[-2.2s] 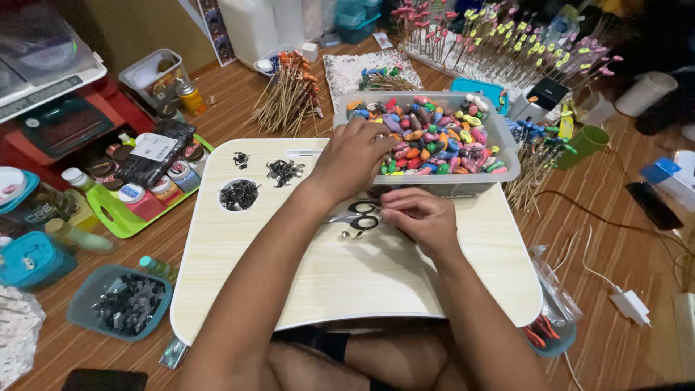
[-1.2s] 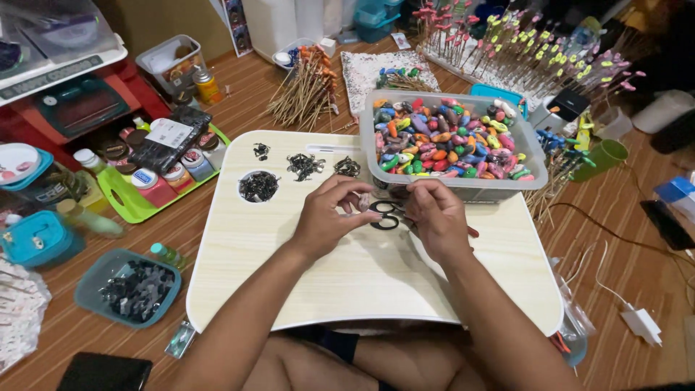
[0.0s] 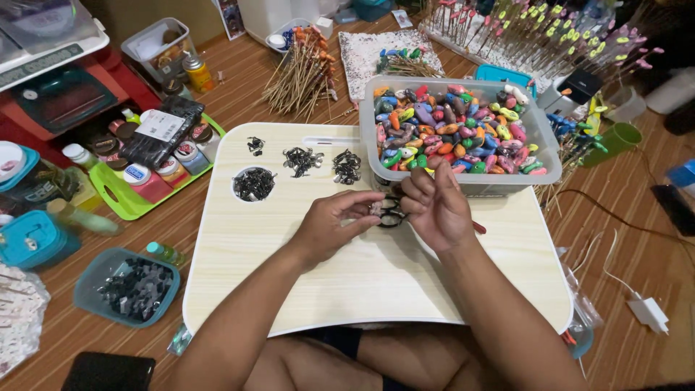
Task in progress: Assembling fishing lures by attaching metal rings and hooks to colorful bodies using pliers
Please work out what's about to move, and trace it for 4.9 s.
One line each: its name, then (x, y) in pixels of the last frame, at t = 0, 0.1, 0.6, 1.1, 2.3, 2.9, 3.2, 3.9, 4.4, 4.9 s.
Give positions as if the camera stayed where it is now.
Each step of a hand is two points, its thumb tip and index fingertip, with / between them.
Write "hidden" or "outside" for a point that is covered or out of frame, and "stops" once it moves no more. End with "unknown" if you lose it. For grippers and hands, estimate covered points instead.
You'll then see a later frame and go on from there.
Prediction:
small pinkish-brown lure body: (376, 209) (377, 209) (363, 193) (349, 189) (362, 197) (367, 190) (369, 195) (352, 184) (349, 191) (342, 185)
left hand: (378, 224)/(379, 196) (378, 223)/(380, 198) (367, 205)/(364, 180) (339, 186)/(347, 170) (363, 207)/(360, 194) (353, 193)/(351, 187) (362, 196)/(362, 189) (344, 188)/(352, 164) (337, 184)/(346, 169) (327, 179)/(342, 163)
right hand: (446, 164)/(434, 163) (450, 162)/(438, 163) (396, 189)/(387, 184) (378, 202)/(377, 192) (367, 203)/(365, 193) (391, 189)/(387, 192) (380, 196)/(378, 195) (382, 192)/(373, 174) (367, 207)/(369, 196) (366, 209)/(367, 199)

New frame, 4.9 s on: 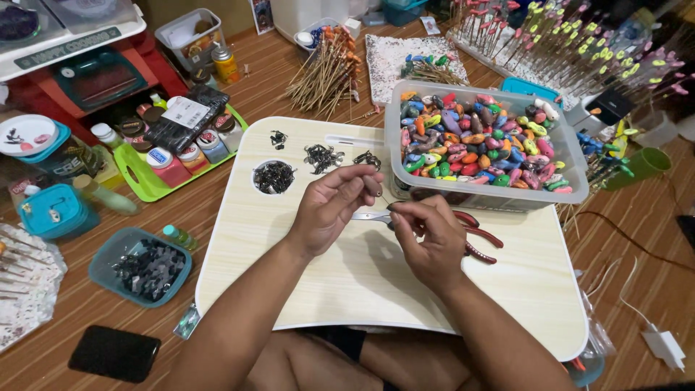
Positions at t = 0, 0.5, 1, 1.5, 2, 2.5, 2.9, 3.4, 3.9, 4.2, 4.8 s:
small pinkish-brown lure body: (371, 187) (384, 200) (385, 205) (386, 206) (387, 210) (394, 212) (395, 212) (384, 208) (385, 209) (358, 176) (388, 211)
metal hook with ring and spinner blade: (390, 207) (388, 220) (386, 228) (386, 228) (387, 243) (391, 245) (392, 246) (387, 259) (386, 262) (381, 249) (370, 220)
thin threading line: (384, 199) hidden hidden hidden hidden hidden hidden hidden hidden (365, 202) hidden
left hand: (357, 179)/(373, 165) (369, 191)/(385, 181) (372, 197)/(388, 188) (375, 200)/(389, 191) (379, 204)/(391, 197) (385, 210)/(392, 204) (386, 210)/(397, 204) (386, 218)/(384, 195) (389, 223)/(386, 197) (359, 178)/(352, 167) (391, 211)/(393, 202)
right hand: (393, 213)/(396, 203) (391, 215)/(395, 206) (391, 218)/(395, 210) (388, 219)/(393, 213) (385, 222)/(389, 217) (391, 222)/(394, 219) (393, 220)/(394, 217) (381, 234)/(385, 225) (381, 233)/(386, 226) (374, 221)/(375, 210) (398, 212)/(402, 203)

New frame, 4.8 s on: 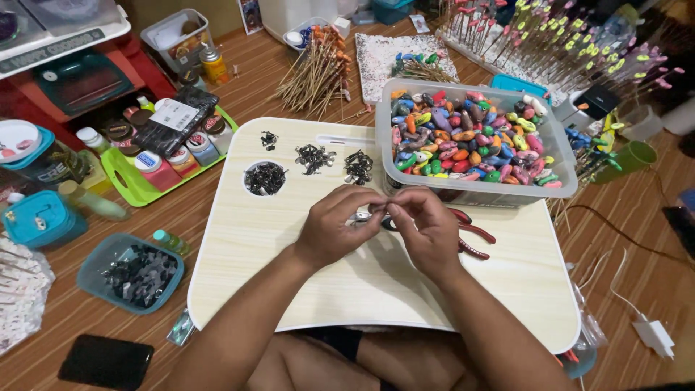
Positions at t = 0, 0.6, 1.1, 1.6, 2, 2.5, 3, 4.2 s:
small pinkish-brown lure body: (379, 207) (377, 205) (384, 213) (384, 210) hidden hidden hidden (395, 209)
metal hook with ring and spinner blade: (362, 217) (359, 214) (358, 224) (358, 225) (358, 226) (359, 227) (356, 228) (378, 215)
left hand: (382, 208)/(383, 199) (374, 205)/(378, 195) (380, 217)/(383, 202) (378, 211)/(378, 206) (378, 210)/(378, 205) (382, 231)/(381, 223) (381, 233)/(380, 227) (376, 210)/(376, 205)
right hand: (389, 209)/(392, 200) (382, 209)/(380, 189) (386, 213)/(382, 198) (387, 213)/(383, 204) (385, 215)/(382, 208) (399, 222)/(398, 226) (404, 226)/(399, 234) (409, 210)/(404, 208)

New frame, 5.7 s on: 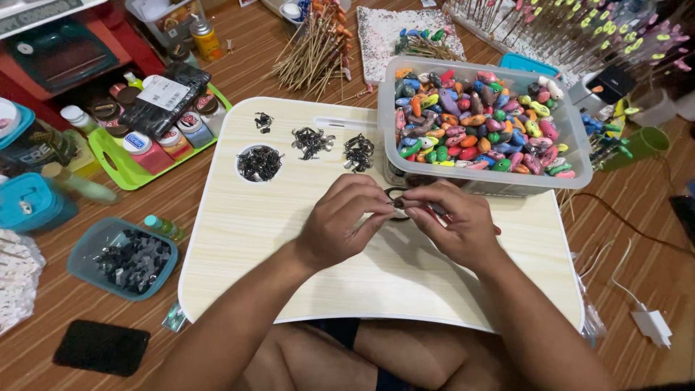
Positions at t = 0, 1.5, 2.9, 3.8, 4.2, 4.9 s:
small pinkish-brown lure body: (399, 202) (399, 207) (400, 201) (406, 206) (412, 205) (406, 215)
metal hook with ring and spinner blade: (389, 206) (393, 209) (391, 202) (395, 219) (402, 215) (402, 224)
left hand: (391, 211)/(390, 207) (392, 211)/(391, 213) (387, 205)/(387, 208) (390, 209)/(394, 204) (396, 216)/(399, 208) (403, 220)/(406, 206)
right hand: (411, 210)/(407, 196) (407, 212)/(404, 204) (412, 208)/(411, 199) (424, 208)/(424, 205) (436, 201)/(435, 197) (414, 208)/(413, 204)

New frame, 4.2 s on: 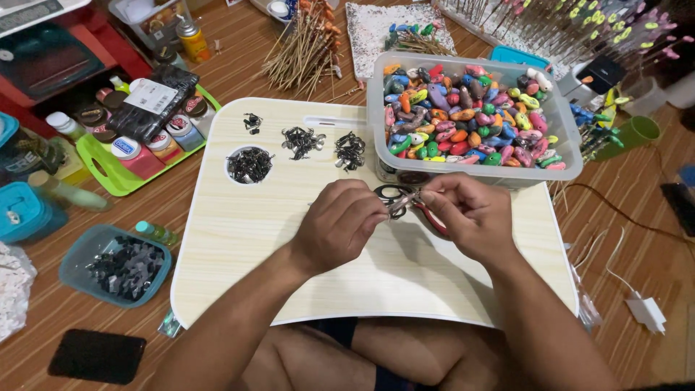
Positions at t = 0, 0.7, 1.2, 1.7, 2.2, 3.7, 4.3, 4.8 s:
small pinkish-brown lure body: (403, 201) (397, 212) (393, 206) (395, 203) (395, 207) (379, 205) stops
metal hook with ring and spinner blade: (393, 212) (393, 221) (387, 218) (388, 215) (382, 212) stops
left hand: (385, 213)/(388, 205) (394, 217)/(397, 203) (388, 206)/(391, 200) (386, 204)/(388, 201) (393, 219)/(371, 212) (373, 202)/(380, 194) (367, 200)/(371, 187) (375, 201)/(375, 182)
right hand: (428, 197)/(426, 192) (405, 205)/(404, 201) (403, 206)/(402, 203) (404, 203)/(403, 200) (401, 204)/(395, 199) (391, 204)/(390, 201) (390, 207)/(394, 197) (394, 203)/(392, 195)

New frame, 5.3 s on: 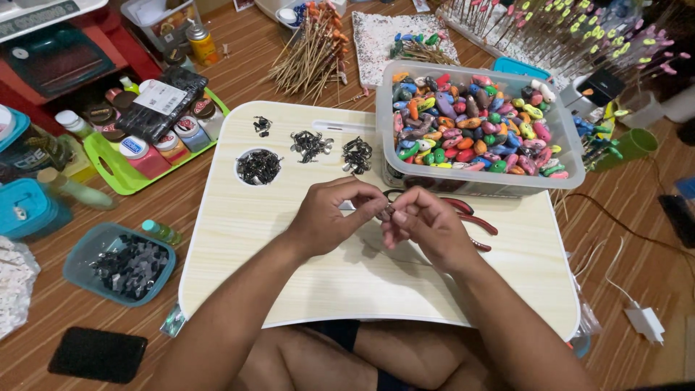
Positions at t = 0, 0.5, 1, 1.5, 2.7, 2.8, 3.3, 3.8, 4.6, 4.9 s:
small pinkish-brown lure body: (388, 211) (386, 208) (386, 207) (393, 207) (390, 205) (389, 206) (386, 208) (387, 207) (375, 203) (375, 208)
metal hook with ring and spinner blade: (383, 216) (385, 212) (385, 211) (391, 210) (385, 198) (384, 195) hidden hidden hidden hidden
red-handled pliers: (469, 220) (469, 220) (469, 220) (469, 220) (469, 220) (469, 220) (469, 220) (469, 220) (444, 219) (439, 218)
left hand: (383, 205)/(382, 201) (380, 201)/(381, 205) (383, 196)/(389, 198) (390, 219)/(394, 196) (383, 201)/(388, 185) (382, 197)/(385, 179) (384, 201)/(383, 183) (384, 203)/(381, 179) (384, 220)/(383, 187) (383, 222)/(385, 193)
right hand: (398, 214)/(395, 206) (397, 219)/(396, 201) (399, 217)/(400, 200) (407, 214)/(407, 197) (394, 221)/(405, 206) (393, 222)/(405, 207) (388, 223)/(400, 210) (387, 223)/(399, 211) (468, 251)/(467, 219) (474, 241)/(486, 218)

